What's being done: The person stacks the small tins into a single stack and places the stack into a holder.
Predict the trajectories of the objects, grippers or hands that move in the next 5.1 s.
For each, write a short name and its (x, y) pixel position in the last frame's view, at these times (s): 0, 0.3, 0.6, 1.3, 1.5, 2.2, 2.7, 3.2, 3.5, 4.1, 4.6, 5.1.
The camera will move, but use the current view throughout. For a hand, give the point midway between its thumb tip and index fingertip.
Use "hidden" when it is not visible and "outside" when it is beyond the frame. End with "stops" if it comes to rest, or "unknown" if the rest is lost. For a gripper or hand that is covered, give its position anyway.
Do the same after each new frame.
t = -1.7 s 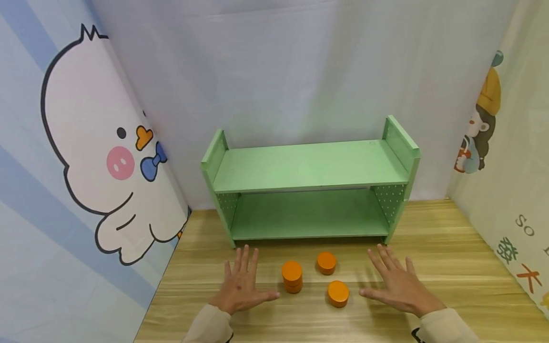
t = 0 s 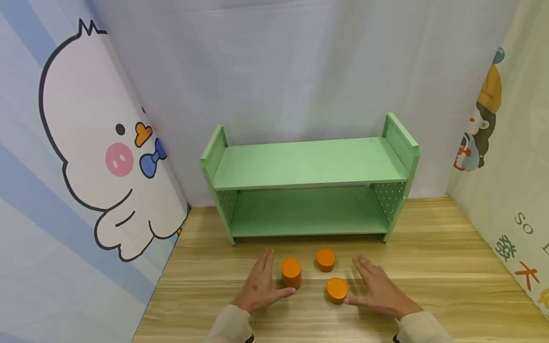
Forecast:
small orange round tin: (336, 291) (336, 291) (336, 291) (336, 291) (336, 291) (336, 291) (337, 289) (335, 286) (334, 283) (330, 276) (324, 270) (318, 265)
right hand: (341, 272) (340, 274) (338, 276) (335, 279) (335, 280) (332, 280) (330, 279) (329, 277) (328, 274) (324, 267) (319, 261) (314, 258)

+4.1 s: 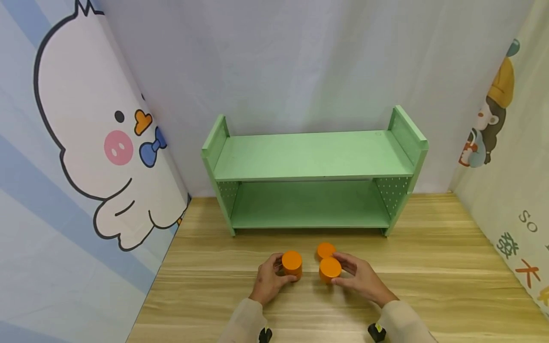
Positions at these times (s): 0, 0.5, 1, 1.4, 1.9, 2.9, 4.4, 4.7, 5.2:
small orange round tin: (330, 270) (325, 264) (319, 259) (315, 257) (309, 257) (299, 255) (291, 255) stops
right hand: (325, 261) (320, 255) (314, 252) (310, 250) (304, 250) (297, 248) (290, 248) (298, 246) (312, 243)

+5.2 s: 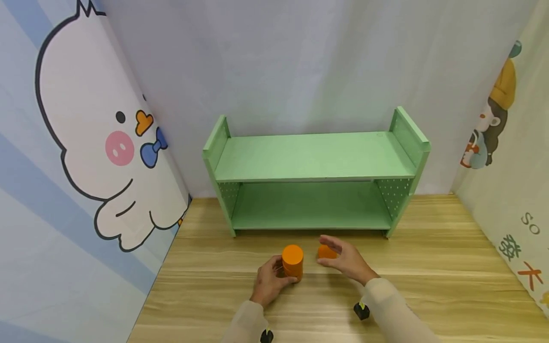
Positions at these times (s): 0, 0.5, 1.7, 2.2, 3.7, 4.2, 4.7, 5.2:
small orange round tin: (327, 252) (327, 252) (329, 254) (329, 254) (327, 249) (322, 246) (319, 244) (314, 242)

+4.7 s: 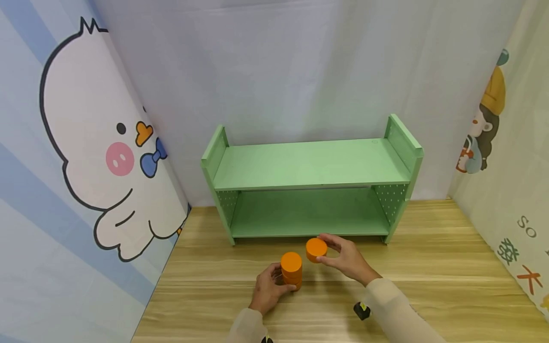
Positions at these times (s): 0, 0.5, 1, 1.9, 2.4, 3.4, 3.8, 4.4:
small orange round tin: (317, 250) (312, 248) (307, 249) (299, 252) (295, 253) (292, 256) stops
right hand: (312, 242) (308, 240) (304, 241) (296, 244) (292, 246) (288, 248) (296, 254) (294, 265)

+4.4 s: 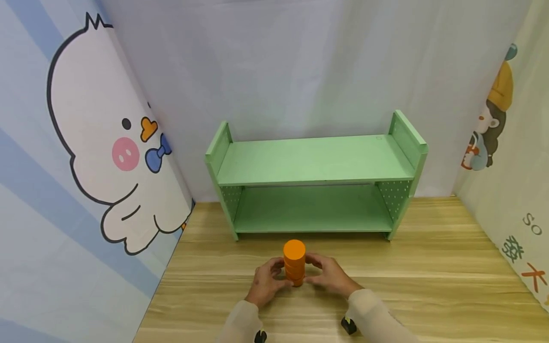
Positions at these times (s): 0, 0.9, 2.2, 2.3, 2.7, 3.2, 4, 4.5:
stacked pair of orange round tins: (295, 274) (295, 274) (300, 267) (301, 267) (304, 262) (307, 256) (311, 245) (313, 237)
small orange round tin: (294, 264) (294, 264) (300, 255) (301, 254) (305, 249) (308, 241) (313, 228) (314, 218)
small orange round tin: (294, 252) (294, 252) (300, 242) (301, 241) (305, 235) (309, 227) (314, 213) (315, 202)
left hand: (287, 265) (288, 264) (294, 257) (295, 256) (297, 251) (300, 247) (305, 236) (305, 228)
right hand: (296, 261) (292, 262) (296, 256) (297, 256) (300, 252) (303, 246) (307, 237) (309, 228)

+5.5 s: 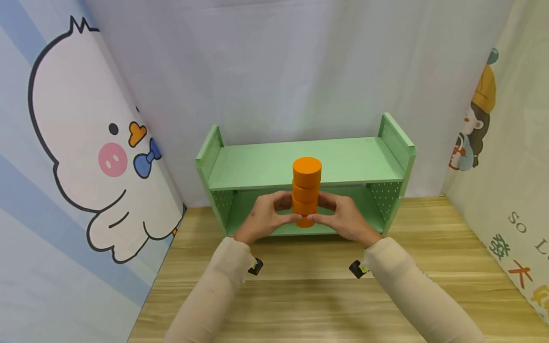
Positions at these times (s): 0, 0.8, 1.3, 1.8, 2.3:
stacked pair of orange round tins: (305, 211) (306, 186) (307, 176) (306, 172) (305, 167)
small orange round tin: (305, 190) (307, 164) (307, 155) (306, 151) (305, 146)
small orange round tin: (307, 171) (308, 143) (308, 135) (307, 131) (306, 127)
left hand: (296, 205) (298, 181) (298, 173) (298, 167) (298, 161)
right hand: (302, 204) (303, 179) (304, 171) (303, 166) (303, 161)

